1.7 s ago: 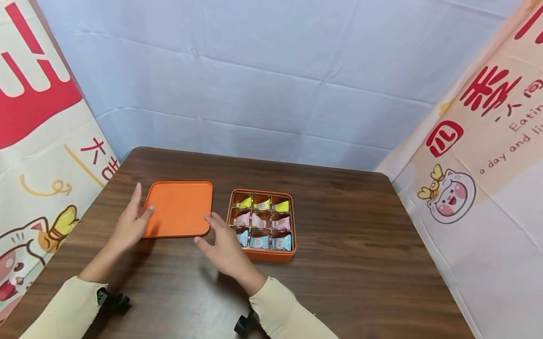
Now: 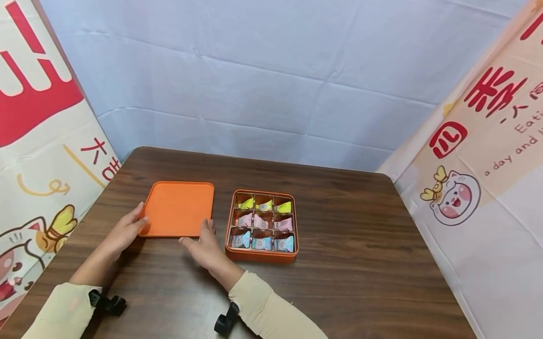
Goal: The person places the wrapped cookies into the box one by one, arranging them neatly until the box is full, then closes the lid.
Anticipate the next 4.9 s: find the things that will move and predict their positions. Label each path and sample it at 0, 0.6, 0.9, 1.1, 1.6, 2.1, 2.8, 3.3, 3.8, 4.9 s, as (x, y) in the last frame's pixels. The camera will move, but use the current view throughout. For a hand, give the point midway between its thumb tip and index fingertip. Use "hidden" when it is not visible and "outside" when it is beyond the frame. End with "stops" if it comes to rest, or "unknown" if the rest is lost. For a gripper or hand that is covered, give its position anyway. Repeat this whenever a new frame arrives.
orange square lid: (177, 209) (175, 208) (171, 206) (170, 205) (170, 194) (186, 194) (214, 192) (232, 198) (244, 201) (259, 190)
left hand: (153, 209) (148, 206) (143, 205) (140, 203) (138, 195) (151, 196) (179, 194) (197, 201) (209, 203) (223, 194)
right hand: (200, 227) (201, 226) (202, 222) (205, 216) (221, 207) (229, 203) (258, 201) (277, 205) (289, 209) (303, 198)

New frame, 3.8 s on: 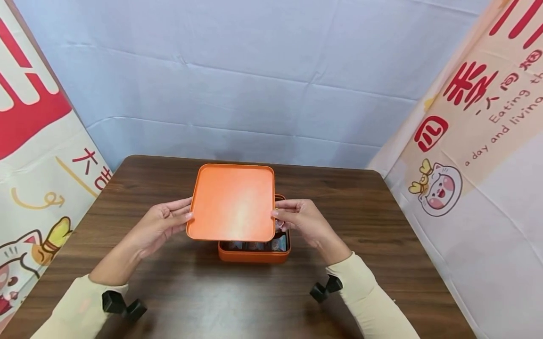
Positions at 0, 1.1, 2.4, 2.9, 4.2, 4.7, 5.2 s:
orange square lid: (233, 202) (247, 190) (255, 210) (253, 217) (255, 222) stops
left hand: (200, 206) (213, 196) (225, 205) (227, 216) (230, 222) (226, 231) (230, 235)
right hand: (278, 208) (291, 196) (294, 201) (290, 214) (291, 220) (296, 195) (287, 195)

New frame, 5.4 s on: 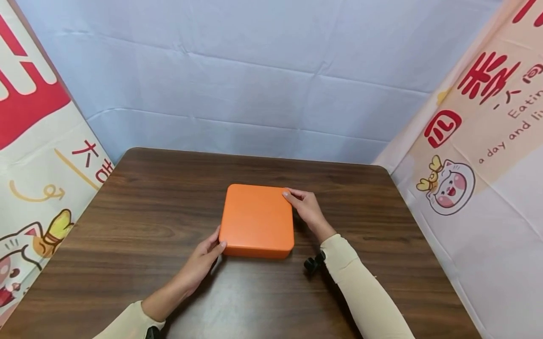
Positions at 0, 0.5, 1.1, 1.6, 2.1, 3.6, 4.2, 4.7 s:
right hand: (290, 191) (290, 191) (293, 194) (296, 217) (295, 236) (295, 215) (293, 204) (298, 205)

